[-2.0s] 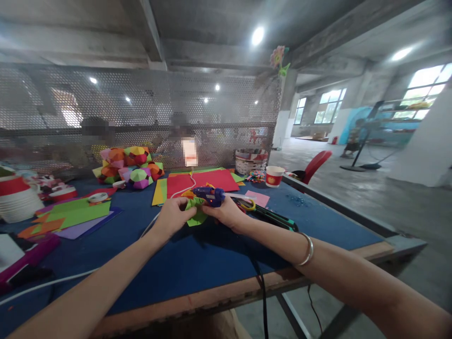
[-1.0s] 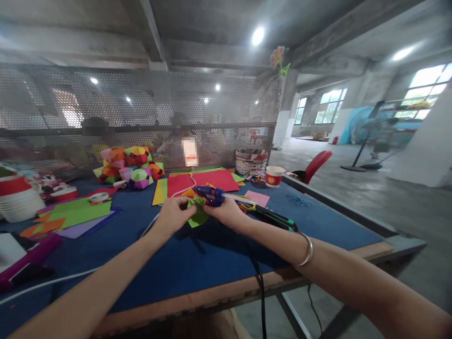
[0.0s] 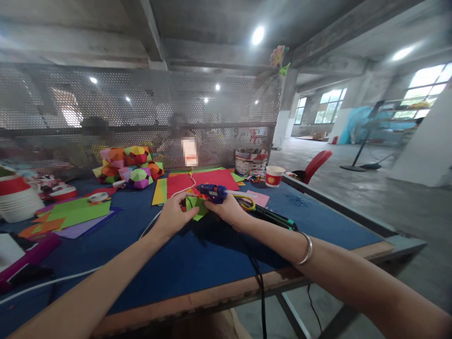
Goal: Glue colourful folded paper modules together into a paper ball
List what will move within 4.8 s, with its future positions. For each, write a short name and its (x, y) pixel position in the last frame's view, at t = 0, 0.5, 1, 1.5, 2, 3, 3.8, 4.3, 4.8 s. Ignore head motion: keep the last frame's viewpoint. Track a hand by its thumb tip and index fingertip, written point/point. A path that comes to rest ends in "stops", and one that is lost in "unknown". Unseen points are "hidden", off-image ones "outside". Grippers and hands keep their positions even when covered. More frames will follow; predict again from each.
blue hot glue gun: (213, 193) (219, 186) (219, 185) (219, 185) (260, 172) hidden (306, 200) stops
green folded paper module: (194, 202) (198, 203) (202, 207) (202, 206) (202, 204) (201, 205) (197, 205) stops
left hand: (200, 207)/(198, 200) (194, 199)/(189, 201) (207, 226)/(207, 222) (206, 219)/(199, 224) (203, 213)/(198, 220) (196, 208)/(197, 212) (190, 202)/(186, 207) (187, 193)/(179, 208) (191, 198)/(191, 197)
right hand: (203, 202)/(205, 202) (205, 190)/(206, 188) (206, 190)/(206, 188) (207, 190)/(206, 188) (244, 182)/(251, 187) unknown

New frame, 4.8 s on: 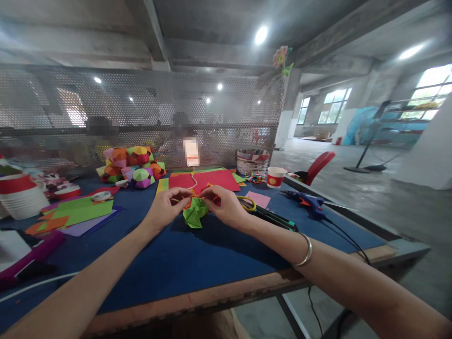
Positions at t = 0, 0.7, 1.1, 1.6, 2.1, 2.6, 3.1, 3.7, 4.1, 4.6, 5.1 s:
green folded paper module: (198, 205) (197, 206) (199, 206) (200, 205) (197, 196) (192, 199) (174, 187) (181, 191) (183, 192) (185, 193) (190, 197)
orange folded paper module: hidden hidden hidden hidden (202, 208) (202, 208) (198, 204) (201, 208) (204, 198) (202, 207) (204, 209)
orange folded paper module: (186, 198) (186, 198) (186, 198) (186, 198) (184, 206) (184, 205) (184, 203) (187, 208) stops
left hand: (192, 198)/(192, 197) (194, 201)/(193, 202) (195, 199)/(193, 203) (191, 197)/(190, 202) (193, 187)/(192, 195) (203, 201)/(204, 195) (188, 185)/(187, 186) (194, 192)/(191, 187) (197, 195)/(193, 186) (197, 198)/(194, 185) (195, 193)/(195, 187)
right hand: (204, 199)/(199, 198) (205, 201)/(201, 201) (208, 193)/(199, 193) (211, 197)/(208, 194) (209, 195)/(208, 197) (205, 200)/(204, 202) (206, 206)/(203, 191) (206, 200)/(205, 204) (203, 194)/(208, 188) (201, 196)/(199, 188) (198, 199)/(198, 191)

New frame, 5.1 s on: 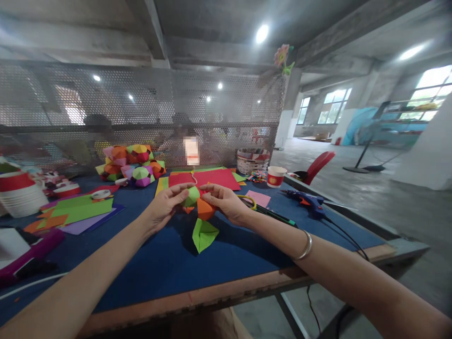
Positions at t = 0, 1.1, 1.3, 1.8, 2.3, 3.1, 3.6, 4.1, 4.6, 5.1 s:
green folded paper module: (191, 196) (194, 197) (195, 196) (192, 193) (190, 191) (190, 194) (188, 210) (187, 214) (188, 207) (190, 202)
orange folded paper module: (205, 208) (205, 209) (204, 208) (203, 201) (199, 199) (199, 203) (204, 208) (197, 196) (191, 191) (192, 188)
red folded paper module: hidden hidden hidden (212, 197) (209, 191) (208, 188) (204, 191) (207, 190) stops
left hand: (196, 191)/(196, 186) (192, 192)/(197, 187) (196, 192)/(199, 187) (192, 191)/(195, 185) (192, 189)/(192, 182) (193, 187)/(198, 184) (197, 193)/(198, 185) (201, 200)/(195, 187) (195, 189)/(191, 191) (193, 188)/(191, 192)
right hand: (199, 198)/(198, 190) (200, 196)/(203, 187) (199, 195)/(204, 186) (204, 185)/(205, 188) (201, 190)/(204, 198) (199, 194)/(205, 202) (197, 193)/(203, 197) (200, 186)/(205, 194) (187, 220)/(194, 210) (195, 204)/(199, 207)

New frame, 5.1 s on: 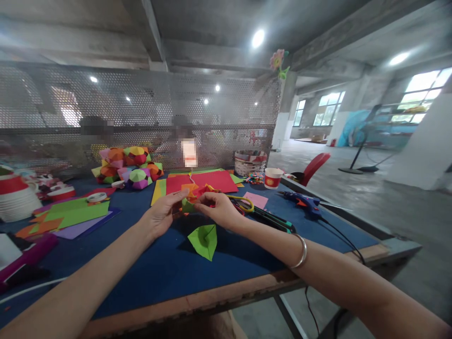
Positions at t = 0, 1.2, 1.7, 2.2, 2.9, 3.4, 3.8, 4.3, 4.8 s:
green folded paper module: (188, 204) (186, 197) (183, 197) (181, 195) (182, 196) (182, 199) (185, 201) (186, 203) (182, 205)
orange folded paper module: (189, 190) (180, 185) (179, 184) (177, 183) (178, 183) (181, 185) (184, 187) (185, 188) (188, 189)
red folded paper module: (208, 190) (207, 193) (201, 194) (203, 192) (201, 194) (200, 195) (200, 198) (199, 200) (197, 203)
left hand: (190, 190)/(189, 195) (185, 194)/(180, 189) (181, 191)/(179, 188) (178, 190)/(175, 186) (177, 192)/(178, 188) (182, 195)/(181, 190) (186, 196)/(186, 191) (187, 198)/(190, 193) (188, 192)/(188, 187)
right hand: (193, 207)/(197, 210) (212, 195)/(210, 198) (204, 190)/(206, 185) (207, 186)/(206, 185) (204, 186)/(204, 185) (202, 189)/(202, 188) (202, 190)/(201, 192) (201, 193)/(202, 195) (200, 196)/(202, 198)

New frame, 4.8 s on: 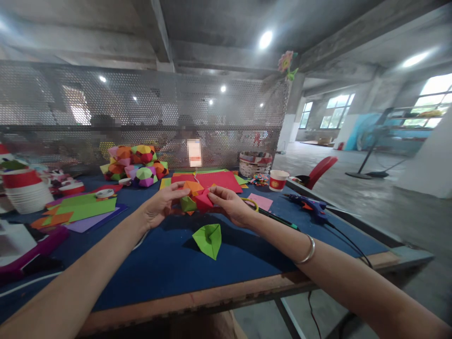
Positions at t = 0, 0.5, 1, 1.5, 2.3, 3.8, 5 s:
orange folded paper module: (194, 188) (192, 190) (191, 191) (183, 186) (194, 188) (196, 223) (178, 210)
red folded paper module: (203, 202) (201, 204) (200, 205) (198, 191) (204, 209) (206, 201) (203, 200)
left hand: (194, 191)/(193, 186) (198, 196)/(194, 177) (199, 199)/(196, 181) (190, 188)/(194, 185) (196, 204)/(198, 176) (191, 188)/(207, 193) (188, 197)/(192, 195)
right hand: (206, 195)/(207, 197) (201, 201)/(202, 201) (200, 201)/(200, 201) (207, 187)/(207, 192) (206, 186)/(194, 198) (202, 193)/(199, 185) (201, 209)/(199, 207)

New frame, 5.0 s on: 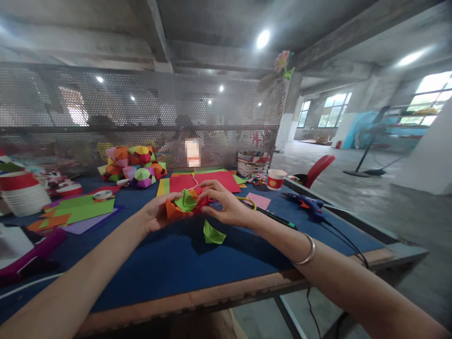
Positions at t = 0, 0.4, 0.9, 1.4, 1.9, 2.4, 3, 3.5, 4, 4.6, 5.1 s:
green folded paper module: (186, 201) (190, 200) (189, 198) (189, 197) (188, 197) (191, 199) (187, 192) (185, 192) (186, 192) (186, 198) (188, 202)
orange folded paper module: (175, 211) (191, 230) (191, 230) (191, 230) (191, 230) (191, 230) (191, 230) (188, 228) (200, 205) (203, 207) (203, 210)
red folded paper module: (201, 200) (202, 199) (204, 196) (205, 198) (203, 199) (206, 198) (210, 195) (233, 206) hidden hidden hidden
left hand: (186, 198)/(190, 195) (190, 194)/(197, 196) (195, 205)/(196, 196) (199, 195)/(196, 198) (202, 199)/(195, 198) (200, 202)/(197, 195) (190, 195)/(188, 191) (189, 196)/(185, 192) (190, 196)/(185, 192) (189, 197)/(189, 193) (193, 203)/(195, 198)
right hand: (199, 209)/(197, 207) (202, 199)/(204, 202) (202, 193)/(209, 200) (205, 187)/(207, 196) (204, 191)/(204, 197) (207, 189)/(206, 196) (214, 185)/(213, 194) (183, 239)/(195, 233) (203, 196)/(205, 204) (203, 194)/(208, 204) (202, 197)/(203, 202)

